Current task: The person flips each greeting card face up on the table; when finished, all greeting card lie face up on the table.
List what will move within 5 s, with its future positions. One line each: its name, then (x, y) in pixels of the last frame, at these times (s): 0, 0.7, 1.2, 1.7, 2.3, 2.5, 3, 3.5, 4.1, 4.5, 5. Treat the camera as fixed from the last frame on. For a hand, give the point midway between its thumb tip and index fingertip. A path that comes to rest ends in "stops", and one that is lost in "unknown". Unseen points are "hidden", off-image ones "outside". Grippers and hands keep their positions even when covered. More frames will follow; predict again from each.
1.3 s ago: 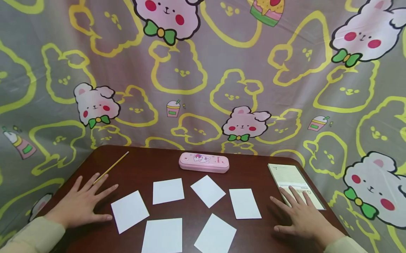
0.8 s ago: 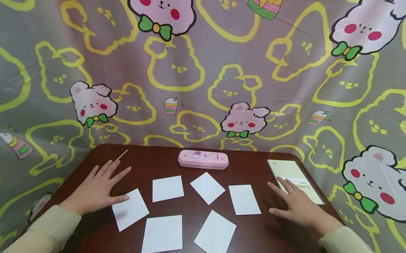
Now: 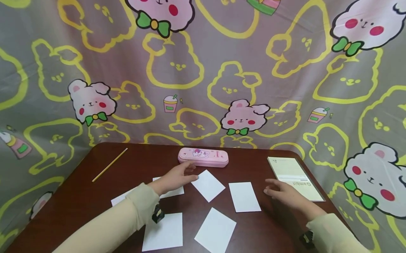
greeting card with red calligraphy 桃李满天下: (244, 197) (245, 195) (246, 196) (246, 195) (245, 192) (249, 188) (248, 172) (249, 180) (249, 184) stops
left hand: (197, 170) (243, 200) (244, 204) (244, 203) (243, 205) (243, 195) (246, 177) (238, 173) (240, 186) (241, 192) (216, 176)
right hand: (266, 187) (259, 199) (260, 198) (262, 199) (256, 197) (256, 188) (258, 181) (262, 184) (261, 187) (261, 188) (247, 184)

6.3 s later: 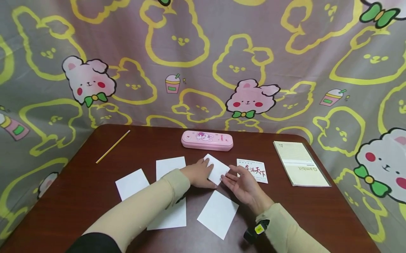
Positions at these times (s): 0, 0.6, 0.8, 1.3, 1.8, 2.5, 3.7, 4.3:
greeting card with pink carnations: (215, 169) (215, 169) (214, 169) (216, 168) (216, 168) (216, 160) (219, 152) (217, 171)
left hand: (214, 176) (213, 174) (213, 174) (213, 174) (216, 173) (214, 165) (216, 153) (215, 167)
right hand: (230, 167) (229, 166) (230, 166) (229, 168) (232, 166) (231, 160) (231, 159) (227, 159)

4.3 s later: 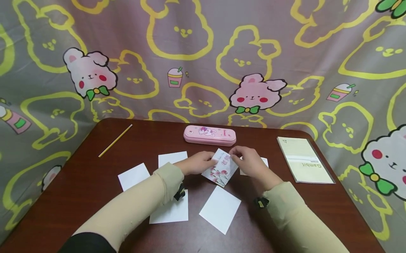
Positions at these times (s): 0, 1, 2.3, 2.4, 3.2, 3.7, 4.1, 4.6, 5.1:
greeting card with pink carnations: (220, 167) (222, 153) (218, 159) stops
greeting card with red calligraphy 老师您辛苦了: (220, 209) (220, 209) (220, 209) (223, 209) (223, 208) (225, 207) (222, 181) (217, 173) (215, 182)
left hand: (218, 163) (209, 151) (221, 212) (220, 225) (215, 227) (216, 218) (215, 188) (203, 169) (203, 182)
right hand: (230, 156) (236, 154) (228, 180) (228, 185) (229, 193) (230, 192) (235, 180) (233, 176) (231, 181)

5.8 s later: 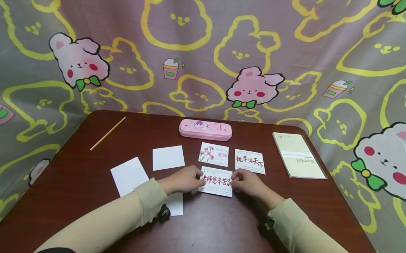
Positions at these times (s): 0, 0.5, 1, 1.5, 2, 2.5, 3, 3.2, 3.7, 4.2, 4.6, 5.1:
greeting card with red calligraphy 师恩难忘: (168, 157) (168, 157) (168, 157) (170, 158) (168, 158) (168, 156) (171, 149) (172, 148) (178, 150) (210, 155) (237, 177) (250, 187)
left hand: (199, 183) (196, 183) (178, 161) (166, 165) (165, 167) (164, 163) (165, 152) (160, 146) (164, 145) (192, 150) (222, 171) (239, 188)
right hand: (231, 183) (227, 182) (216, 164) (191, 151) (182, 153) (178, 153) (181, 149) (187, 146) (194, 148) (225, 155) (251, 176) (263, 187)

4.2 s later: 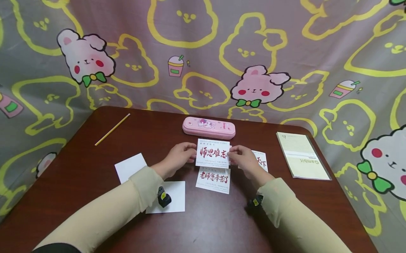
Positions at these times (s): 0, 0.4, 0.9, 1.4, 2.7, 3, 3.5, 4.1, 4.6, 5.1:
greeting card with red calligraphy 师恩难忘: (213, 153) (238, 175) (250, 183) (257, 189) stops
greeting card with sunflowers: (170, 197) (170, 197) (170, 197) (170, 197) (171, 195) (170, 192) (172, 195) (172, 197) (172, 182) (176, 162)
left hand: (195, 148) (225, 170) (241, 187) (206, 170) (172, 202) (174, 200) (172, 199) (173, 199) (171, 182) (160, 157)
right hand: (228, 153) (254, 175) (266, 186) (248, 179) (190, 183) (193, 177) (187, 185) (186, 187) (185, 181) (194, 163)

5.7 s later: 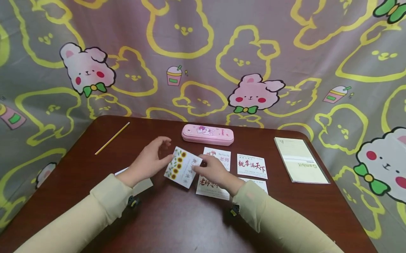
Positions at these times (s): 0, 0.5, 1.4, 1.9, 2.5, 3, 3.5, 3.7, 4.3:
greeting card with sunflowers: (183, 167) (183, 161) (188, 148) (188, 149) (187, 152) stops
greeting card with plain white back: (141, 185) (141, 185) (141, 185) (141, 185) (141, 185) (141, 185) (145, 178) (152, 177) (155, 176)
left hand: (174, 151) (176, 151) (174, 142) (174, 144) (175, 151) (160, 152) (140, 180) (145, 180) (151, 183)
right hand: (191, 166) (194, 158) (202, 150) (203, 151) (196, 154) (191, 157) (163, 182) (164, 177) (166, 171)

